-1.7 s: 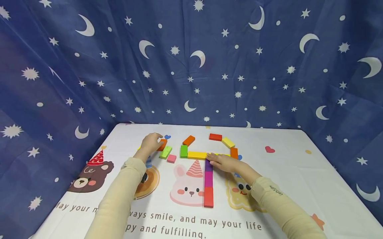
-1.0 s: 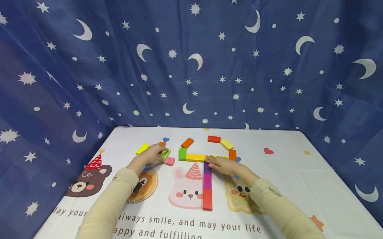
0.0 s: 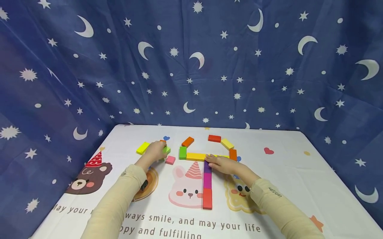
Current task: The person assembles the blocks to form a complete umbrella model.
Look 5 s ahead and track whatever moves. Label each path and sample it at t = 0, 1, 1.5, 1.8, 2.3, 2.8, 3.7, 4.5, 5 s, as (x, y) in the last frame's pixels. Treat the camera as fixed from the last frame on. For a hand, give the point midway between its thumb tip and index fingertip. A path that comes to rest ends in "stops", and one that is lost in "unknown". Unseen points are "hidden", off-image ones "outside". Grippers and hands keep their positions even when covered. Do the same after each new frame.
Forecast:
light green block: (166, 151) (170, 145) (180, 145) (185, 141) (192, 134) (202, 133) (202, 138) stops
left hand: (165, 151) (169, 146) (178, 146) (183, 142) (190, 135) (199, 134) (199, 137) (200, 138) (192, 141)

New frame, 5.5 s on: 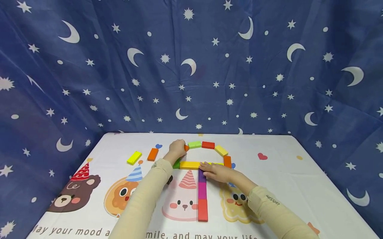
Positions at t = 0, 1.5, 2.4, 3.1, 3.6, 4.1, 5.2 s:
left hand: (185, 150) (178, 158) (180, 152) (180, 151) (180, 152) (177, 154) (149, 151)

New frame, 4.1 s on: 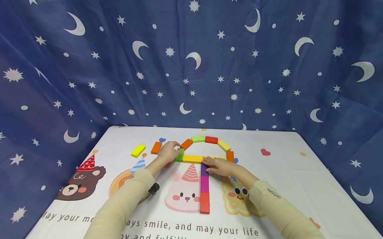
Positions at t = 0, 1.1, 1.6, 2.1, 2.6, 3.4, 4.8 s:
orange block: (156, 147) (156, 147) (158, 146) (158, 145) (158, 151) (169, 169) (188, 212)
left hand: (180, 148) (153, 144) (156, 148) (155, 149) (156, 153) (168, 171) (191, 212)

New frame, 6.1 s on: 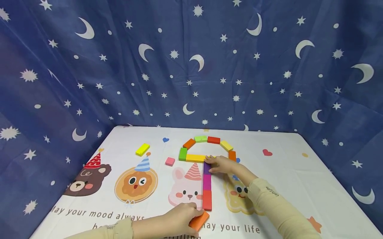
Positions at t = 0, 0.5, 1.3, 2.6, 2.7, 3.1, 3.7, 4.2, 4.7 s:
left hand: (202, 225) (203, 225) (203, 225) (203, 224) (203, 223) (203, 224) (193, 209) (173, 177) (154, 156)

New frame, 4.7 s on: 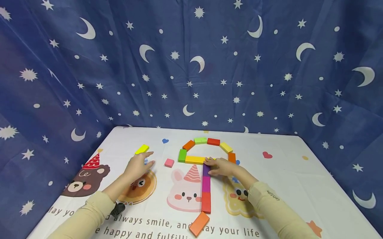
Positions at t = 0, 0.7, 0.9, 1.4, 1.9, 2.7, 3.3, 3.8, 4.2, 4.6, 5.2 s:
bright yellow block: (142, 149) (142, 149) (142, 149) (144, 150) (145, 150) (145, 152) (145, 154) (144, 157) (152, 163) (160, 171) (165, 178)
left hand: (153, 157) (140, 145) (138, 144) (141, 144) (143, 147) unknown

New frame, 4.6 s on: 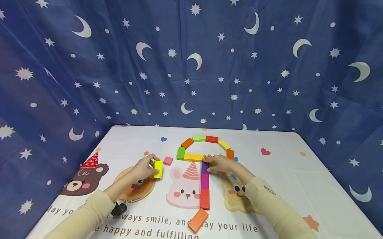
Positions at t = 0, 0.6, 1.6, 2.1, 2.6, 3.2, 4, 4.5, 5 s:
bright yellow block: (159, 169) (164, 176) (178, 202) (180, 207) (181, 207) (183, 209) stops
left hand: (159, 166) (165, 172) (178, 198) (180, 202) (181, 203) (184, 205) (185, 210) stops

